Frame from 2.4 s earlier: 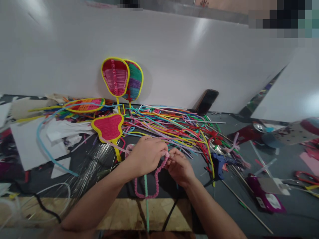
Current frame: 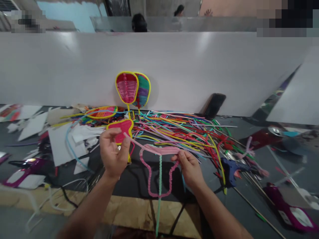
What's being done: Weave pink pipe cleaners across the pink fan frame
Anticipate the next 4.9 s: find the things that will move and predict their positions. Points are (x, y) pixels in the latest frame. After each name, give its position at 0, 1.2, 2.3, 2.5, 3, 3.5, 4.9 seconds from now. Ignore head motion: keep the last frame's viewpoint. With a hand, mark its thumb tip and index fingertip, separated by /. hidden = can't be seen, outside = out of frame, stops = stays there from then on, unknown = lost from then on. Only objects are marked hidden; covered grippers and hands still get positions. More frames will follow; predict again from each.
pink fan frame with green handle: (160, 171) (153, 178) (155, 176) (156, 176) (155, 176) (156, 176) (152, 175)
light pink pipe cleaner: (141, 145) (137, 150) (133, 149) (134, 149) (135, 148) (138, 148) (142, 152)
left hand: (129, 139)/(122, 132) (141, 153)/(142, 149) (140, 152)/(139, 150) (140, 151)/(139, 150) (140, 150)/(135, 149) (142, 156)/(141, 150) (141, 151)/(140, 148)
right hand: (180, 151)/(173, 157) (170, 154)/(169, 142) (154, 158)/(151, 155) (154, 157)/(152, 155) (153, 157)/(150, 155) (153, 156)/(151, 155) (150, 163)/(150, 160)

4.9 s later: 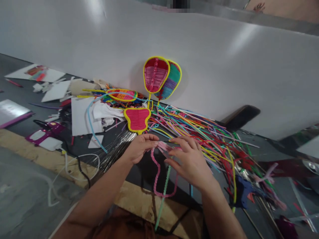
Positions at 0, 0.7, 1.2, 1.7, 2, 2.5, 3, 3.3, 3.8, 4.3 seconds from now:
pink fan frame with green handle: (168, 171) (167, 173) (168, 173) (170, 175) (171, 174) (172, 174) (172, 173) (170, 170) (171, 173) (172, 177)
light pink pipe cleaner: (160, 145) (160, 146) (160, 146) (157, 155) (151, 152) (152, 146) (155, 150) (152, 148) (157, 149) (147, 146)
left hand: (160, 143)/(158, 140) (160, 143)/(159, 141) (159, 145)/(160, 144) (157, 152)/(162, 144) (158, 151)/(161, 145) (158, 146)/(156, 140) (156, 149)/(155, 141) (152, 146)/(151, 141) (157, 148)/(155, 142) (163, 150)/(160, 150)
right hand: (167, 158)/(168, 156) (168, 157)/(165, 160) (169, 156)/(165, 159) (168, 157)/(164, 152) (171, 151)/(168, 148) (170, 151)/(167, 151) (170, 152)/(166, 152) (187, 144)/(179, 143) (172, 155)/(169, 152) (172, 159)/(170, 154)

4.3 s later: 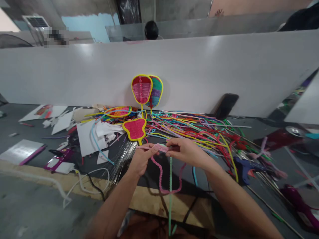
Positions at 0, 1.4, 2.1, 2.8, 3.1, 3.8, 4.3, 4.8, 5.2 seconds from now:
pink fan frame with green handle: (171, 169) (172, 164) (174, 165) (177, 177) (179, 176) (178, 176) (168, 162) (177, 162) (176, 147)
light pink pipe cleaner: (145, 148) (155, 143) hidden hidden hidden hidden hidden hidden hidden
left hand: (158, 148)/(157, 149) (163, 143)/(159, 144) (173, 184)/(176, 168) unknown
right hand: (168, 154)/(166, 151) (189, 147)/(183, 152) (189, 148)/(188, 152) (174, 163)/(177, 163) (173, 162)/(176, 162) (167, 152)/(167, 149) (194, 142)/(188, 138) (186, 148)/(181, 139) (190, 148)/(185, 147)

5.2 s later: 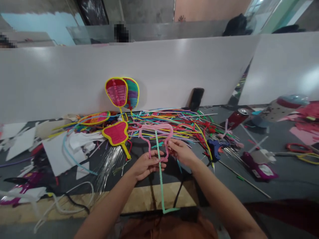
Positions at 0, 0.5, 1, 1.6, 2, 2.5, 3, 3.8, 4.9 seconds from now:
pink fan frame with green handle: (158, 143) (163, 142) (161, 146) (153, 141) (150, 140) (160, 140) (153, 149) (151, 153) (152, 155)
left hand: (161, 160)/(163, 155) (164, 156)/(165, 150) (156, 147)/(154, 148) (155, 151)/(151, 139) (153, 149)/(149, 138) (129, 138)/(127, 132) (137, 137)/(138, 139) (145, 134)/(149, 135) (151, 140)/(152, 140)
right hand: (169, 141)/(166, 142) (171, 140)/(170, 141) (167, 144)/(166, 145) (165, 150)/(162, 149) (154, 169)/(157, 172) (158, 173)/(162, 174) (161, 176)/(162, 178) (155, 136)/(155, 138) (157, 136)/(153, 136)

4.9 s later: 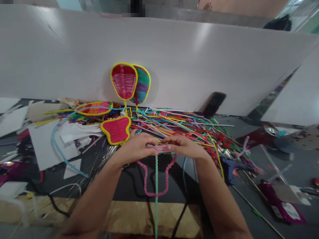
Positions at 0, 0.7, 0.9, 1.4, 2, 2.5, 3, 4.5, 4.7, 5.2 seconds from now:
pink fan frame with green handle: (157, 169) (155, 167) (153, 164) (153, 164) (152, 165) (155, 167) stops
left hand: (157, 150)/(158, 148) (155, 147)/(155, 146) (154, 146)/(152, 145) (153, 145)/(152, 145) (153, 144)/(152, 146) (156, 146)/(156, 146) (154, 147)/(158, 142) (142, 150)/(143, 151) stops
right hand: (167, 147)/(161, 144) (172, 147)/(163, 143) (178, 141)/(171, 143) (171, 145)/(172, 151) (167, 146)/(160, 142) (165, 143)/(161, 146) (167, 143)/(164, 147) (171, 140)/(168, 134) (179, 129)/(177, 129) (174, 135)/(173, 135)

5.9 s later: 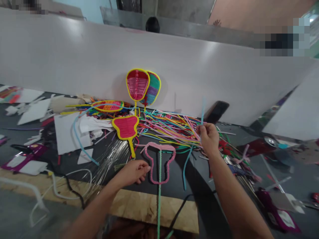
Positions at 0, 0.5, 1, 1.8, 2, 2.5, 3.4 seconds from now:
pink fan frame with green handle: (160, 163) (161, 163) (167, 155) (171, 163) (170, 164) (167, 165) (166, 164)
left hand: (151, 167)/(148, 170) (157, 170)/(154, 167) (163, 171)/(169, 151) (163, 158)/(165, 148) (156, 147)/(154, 145) (154, 146)/(152, 147) (153, 145)/(152, 147)
right hand: (200, 126)/(199, 127) (161, 146)/(158, 144) (170, 137)/(166, 135) (167, 143)/(162, 142) (165, 144)/(160, 144) (162, 146)/(156, 146) (163, 144)/(157, 144)

